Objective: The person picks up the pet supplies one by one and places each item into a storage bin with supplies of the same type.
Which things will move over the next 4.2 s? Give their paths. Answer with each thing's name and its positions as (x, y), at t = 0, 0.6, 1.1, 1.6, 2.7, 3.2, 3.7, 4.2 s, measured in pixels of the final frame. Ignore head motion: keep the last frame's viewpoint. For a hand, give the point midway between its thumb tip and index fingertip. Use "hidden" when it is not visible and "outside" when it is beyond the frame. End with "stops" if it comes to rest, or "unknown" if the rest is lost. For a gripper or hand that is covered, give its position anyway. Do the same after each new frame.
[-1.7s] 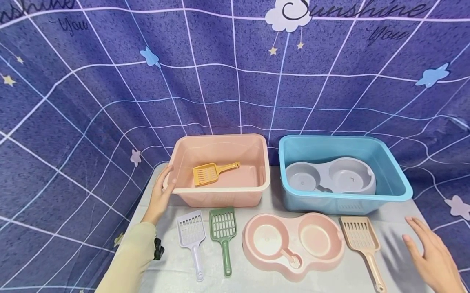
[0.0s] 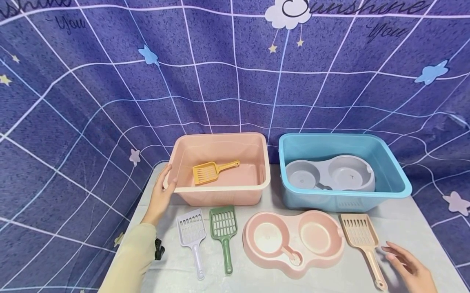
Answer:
beige litter scoop: (363, 240) (363, 240) (363, 240) (364, 240) (367, 240) (374, 240) (380, 242) (378, 242)
right hand: (381, 248) (376, 254) (371, 258) (367, 257) (375, 256) (382, 259) (390, 260) (387, 260)

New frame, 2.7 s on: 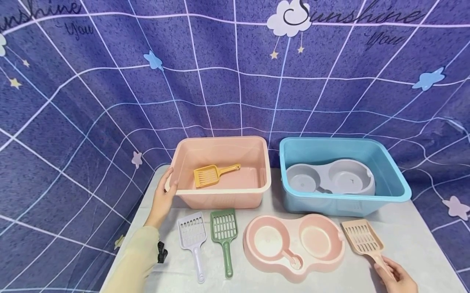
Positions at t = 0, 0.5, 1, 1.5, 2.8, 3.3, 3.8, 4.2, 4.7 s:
beige litter scoop: (367, 243) (374, 244) (380, 245) (378, 245) (350, 237) (331, 235) (314, 232) (304, 230) (288, 230)
right hand: (376, 260) (383, 262) (390, 264) (388, 263) (357, 255) (341, 249) (326, 246) (316, 244) (301, 244)

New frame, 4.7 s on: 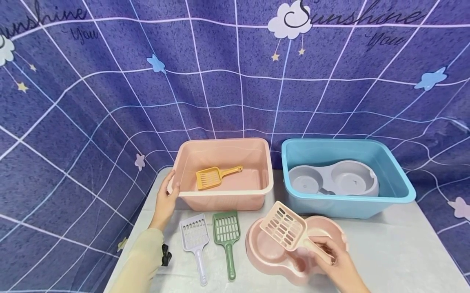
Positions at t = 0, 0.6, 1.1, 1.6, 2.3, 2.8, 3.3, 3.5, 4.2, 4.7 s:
beige litter scoop: (291, 232) (277, 227) (269, 220) (263, 213) (254, 204) (250, 196) (247, 187) (245, 183) (240, 170) (235, 162)
right hand: (304, 246) (290, 241) (280, 233) (274, 227) (265, 218) (261, 210) (257, 201) (254, 197) (249, 183) (244, 174)

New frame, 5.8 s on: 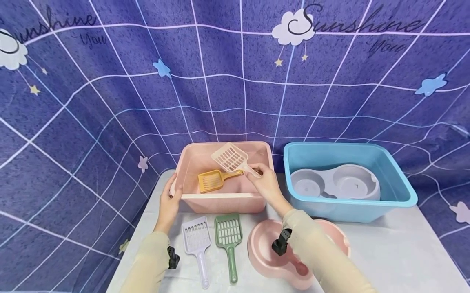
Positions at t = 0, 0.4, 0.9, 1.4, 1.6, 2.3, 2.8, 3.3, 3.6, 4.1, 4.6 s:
beige litter scoop: (235, 162) (235, 163) (237, 163) (237, 188) stops
right hand: (242, 170) (240, 171) (242, 170) (243, 169) (245, 167) (252, 169) (253, 178) (254, 188) (252, 194) (248, 203) (244, 214)

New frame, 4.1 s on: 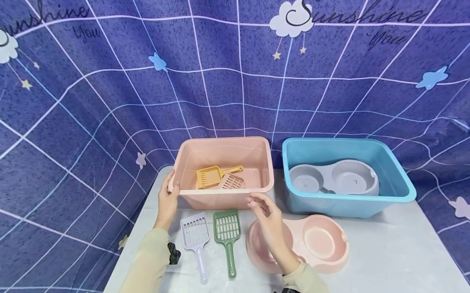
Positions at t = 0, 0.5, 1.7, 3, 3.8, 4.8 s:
right hand: (246, 199) (242, 210) (230, 238) (230, 254) (229, 251) (227, 250)

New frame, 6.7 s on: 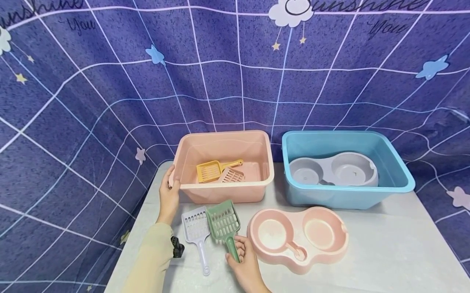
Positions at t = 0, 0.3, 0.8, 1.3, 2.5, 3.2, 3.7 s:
green litter scoop: (225, 230) (226, 228) (226, 223) (226, 218) (226, 200) (226, 186) (226, 177)
right hand: (225, 246) (225, 244) (226, 241) (226, 239) (227, 219) (227, 204) (227, 194)

